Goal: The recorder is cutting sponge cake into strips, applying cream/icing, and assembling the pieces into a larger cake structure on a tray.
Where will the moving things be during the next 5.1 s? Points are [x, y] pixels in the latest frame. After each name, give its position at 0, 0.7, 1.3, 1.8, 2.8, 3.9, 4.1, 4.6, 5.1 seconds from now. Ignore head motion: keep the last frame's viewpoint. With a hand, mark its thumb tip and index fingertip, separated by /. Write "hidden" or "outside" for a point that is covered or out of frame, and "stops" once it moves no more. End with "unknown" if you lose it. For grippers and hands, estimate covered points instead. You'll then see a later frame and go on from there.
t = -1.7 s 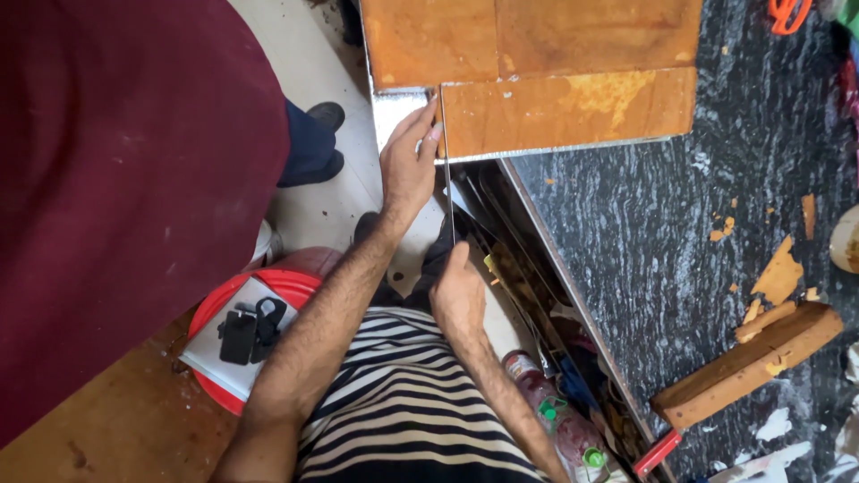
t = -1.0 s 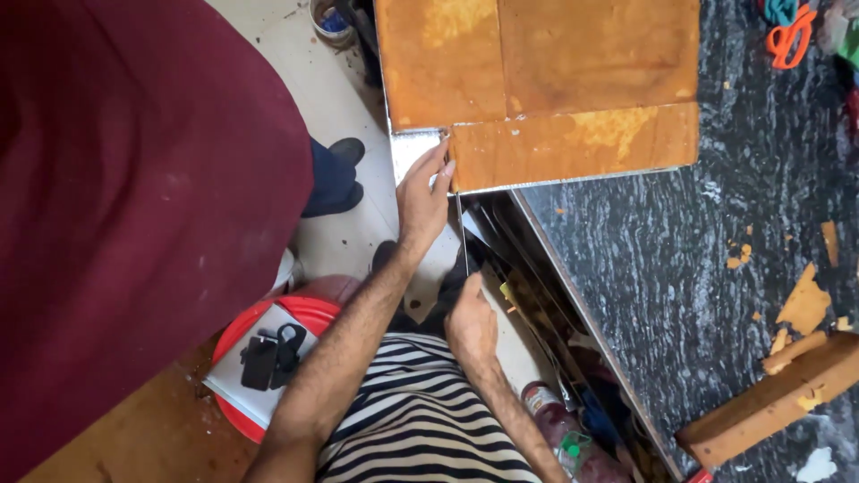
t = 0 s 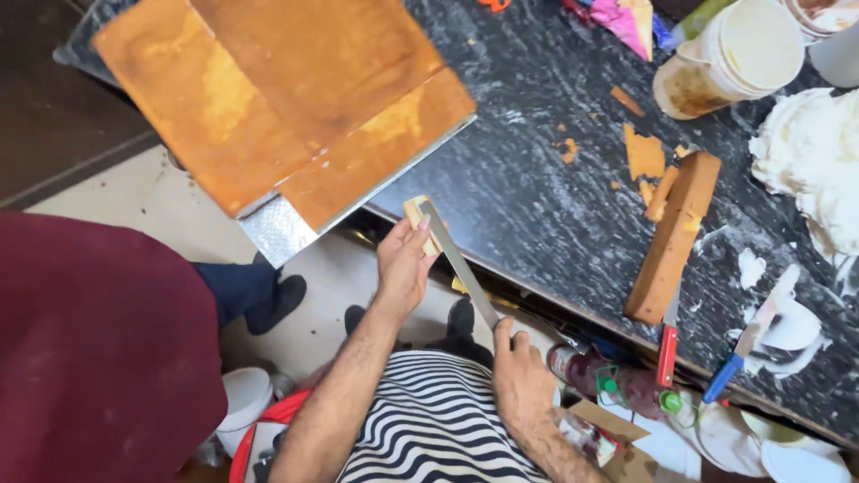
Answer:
long serrated knife with brown handle: [466, 275] [587, 237] stops
small sponge cake slice: [421, 224] [463, 230] [542, 214] [520, 208] [393, 254] [296, 282] [295, 269] [290, 270] [301, 262]
icing spatula with blue handle: [753, 333] [753, 333] [741, 324] [584, 276] hidden hidden hidden hidden hidden
left hand: [424, 220]/[430, 209] [492, 228]/[492, 215] [551, 196]/[563, 193] [488, 200]/[527, 191] [342, 275]/[395, 240] [240, 288]/[284, 280] [250, 281]/[285, 270] [256, 276]/[268, 269] [281, 281]/[268, 270]
right hand: [509, 356]/[508, 322] [718, 330]/[744, 330] [726, 372]/[737, 354] [606, 345]/[606, 308] [715, 362]/[718, 342] [319, 297]/[295, 286] [315, 273]/[311, 267] [308, 271]/[295, 268] [304, 265]/[291, 265]

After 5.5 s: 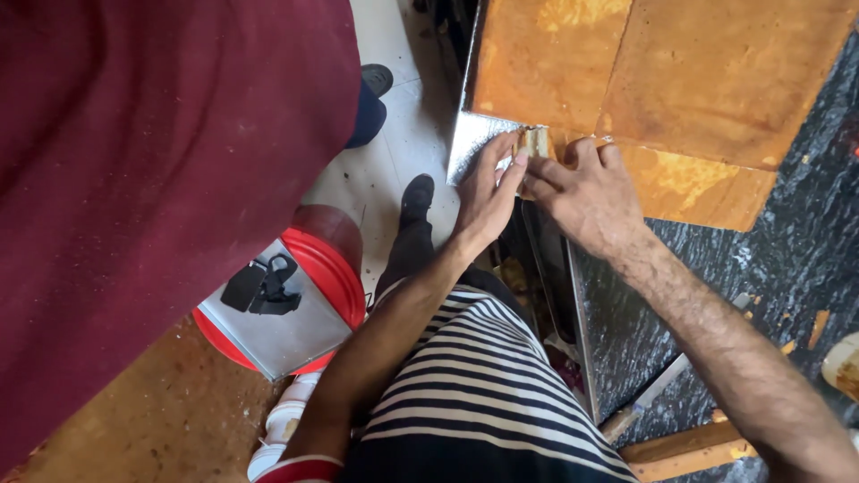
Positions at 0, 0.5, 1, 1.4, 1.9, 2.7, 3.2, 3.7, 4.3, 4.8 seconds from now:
small sponge cake slice: [525, 156] [523, 159] [538, 134] [609, 170] stops
large sponge cake on silver board: [651, 87] [651, 87] [651, 87] [651, 87] [651, 87] outside [770, 28] stops
long sponge cake strip: [691, 452] [691, 452] [691, 452] [691, 452] [691, 452] [691, 452] [662, 405] [647, 411] [658, 404] [664, 405]
left hand: [521, 159]/[506, 132] [537, 158]/[520, 137] [560, 221]/[561, 140] [592, 202]/[585, 104] [455, 13]/[461, 35] [558, 36]/[580, 69] [474, 163]/[464, 169] [661, 354]/[672, 308] outside/[748, 434] outside/[752, 452]
right hand: [545, 196]/[530, 177] [586, 222]/[612, 181] [622, 237]/[663, 205] [654, 265]/[693, 238] [689, 272]/[700, 255] [712, 188]/[745, 184] [715, 433]/[770, 481] [730, 451]/outside [646, 470]/outside outside

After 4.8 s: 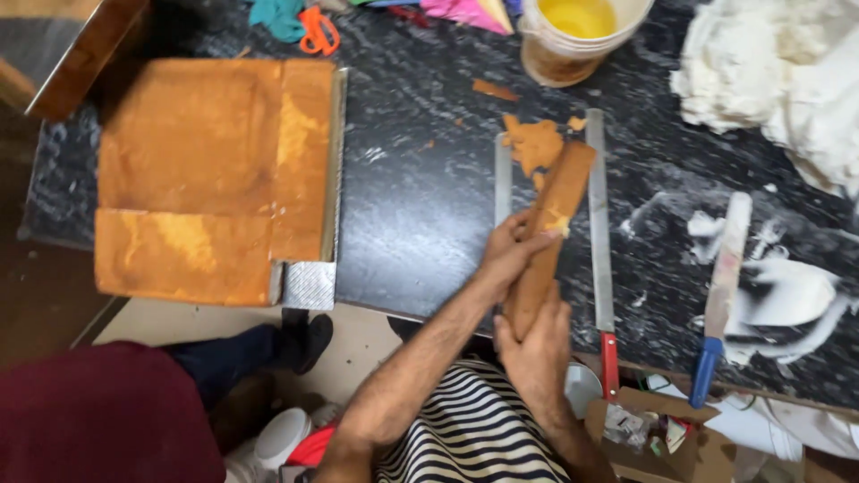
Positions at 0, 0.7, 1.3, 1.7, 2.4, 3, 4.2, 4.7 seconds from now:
long serrated knife with brown handle: [503, 204] [520, 273] [519, 285] [550, 286] [532, 272] [571, 290] [553, 259] [553, 259]
long sponge cake strip: [548, 239] [386, 199] [415, 238] [389, 281] [394, 265] [436, 267] [421, 288] [413, 248]
left hand: [554, 232]/[545, 213] [474, 259]/[421, 222] [424, 167]/[400, 133] [435, 344]/[455, 282] [478, 280]/[491, 250] [402, 278]/[395, 238] [382, 292]/[377, 258] [419, 225]/[384, 180]
right hand: [505, 321]/[559, 281] [520, 340]/[532, 312] [525, 351]/[536, 329] [559, 369]/[572, 348] [523, 343]/[536, 328] [552, 331]/[571, 324] [517, 310]/[514, 274] [449, 337]/[480, 287]

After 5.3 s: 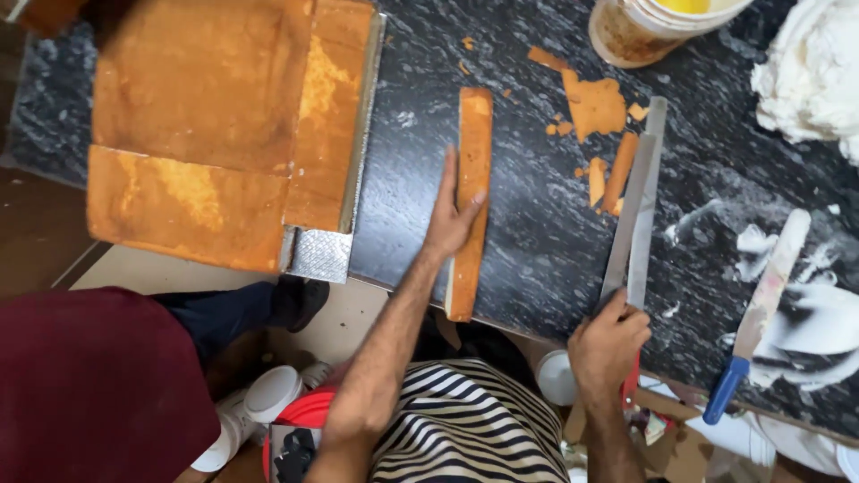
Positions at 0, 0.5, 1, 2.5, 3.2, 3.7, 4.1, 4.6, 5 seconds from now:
long serrated knife with brown handle: [623, 246] [527, 246] [502, 184] [504, 192] [505, 213] [499, 235] [492, 270] [488, 244] [595, 245]
long sponge cake strip: [470, 204] [474, 208] [478, 201] [480, 206] [486, 212] [482, 217] [479, 220] [474, 212] [511, 178]
long thin cake crust trimming: hidden hidden hidden hidden hidden hidden [494, 206] [499, 210] [659, 113]
left hand: [484, 191]/[454, 149] [489, 139]/[479, 104] [487, 127]/[488, 104] [485, 133]/[481, 140] [494, 162]/[488, 140] [489, 201]/[484, 173] [483, 199]/[479, 171] [494, 226]/[461, 194] [491, 268]/[496, 215]
right hand: [588, 320]/[626, 289] [526, 299]/[546, 268] [491, 266]/[509, 258] [493, 251]/[510, 253] [493, 263]/[510, 270] [489, 296]/[508, 298] [483, 338]/[499, 341] [494, 349]/[507, 347] [582, 308]/[594, 308]

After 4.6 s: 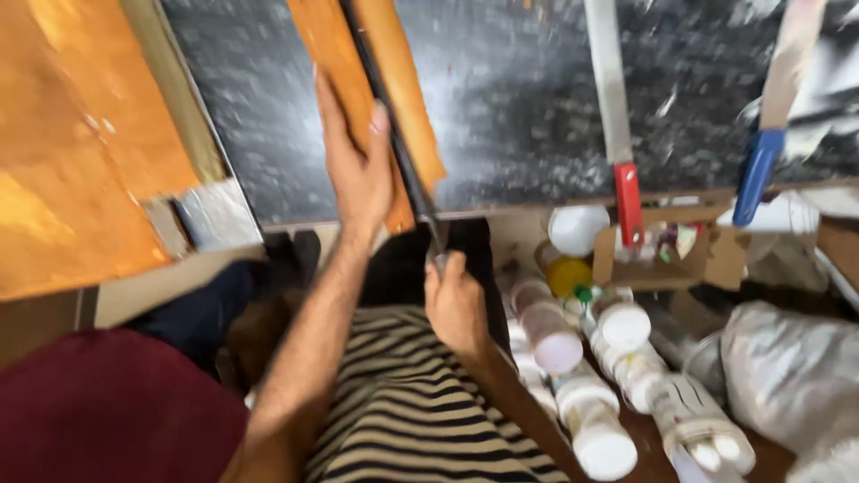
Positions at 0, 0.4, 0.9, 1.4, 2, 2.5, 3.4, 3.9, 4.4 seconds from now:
long serrated knife with brown handle: [395, 141] [536, 111] outside outside [531, 14] [585, 86] outside stops
long sponge cake strip: [356, 101] [405, 38] [401, 97] [392, 102] [391, 103] [394, 99] [416, 120] [389, 114] [384, 121]
long thin cake crust trimming: [403, 87] outside stops
left hand: [387, 116]/[329, 77] [404, 174]/[388, 98] [397, 143]/[386, 79] [504, 27]/outside [495, 24]/outside [472, 61]/outside [353, 138]/[359, 137] [292, 187]/[279, 187] [272, 188]/[238, 169]
right hand: [431, 268]/[447, 262] [529, 196]/[544, 192] [604, 101]/[625, 86] [554, 69]/[574, 63] [565, 90]/[583, 84] [622, 166]/[643, 155] [456, 165]/[417, 109] [358, 176]/[322, 129] [323, 170]/[290, 129]

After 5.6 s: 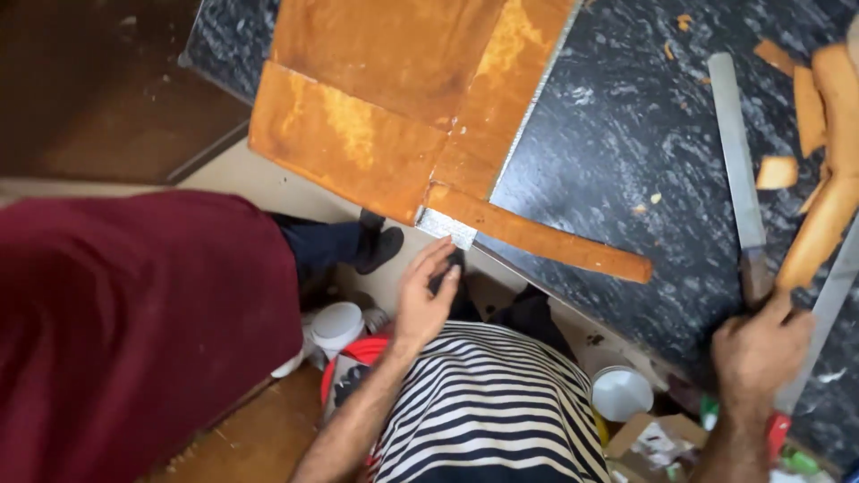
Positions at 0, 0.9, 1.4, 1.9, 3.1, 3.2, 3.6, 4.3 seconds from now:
long serrated knife with brown handle: [742, 188] [423, 156] [400, 172] [398, 173] [445, 103] stops
long sponge cake strip: [540, 239] [540, 239] [540, 239] [540, 239] [540, 239] [552, 222] [487, 252] [442, 224]
left hand: [450, 266]/[443, 236] [417, 205]/[434, 154] [421, 181]/[440, 150] [424, 187]/[444, 156] [291, 175]/[269, 138] [292, 195]/[273, 165] [354, 251]/[369, 238] [396, 256]/[397, 213]
right hand: [746, 322]/[784, 304] [408, 251]/[418, 249] [400, 257]/[422, 252] [403, 257]/[427, 254] [546, 207]/[583, 172] [491, 220]/[512, 169] [458, 259]/[454, 221] [512, 237]/[542, 205]

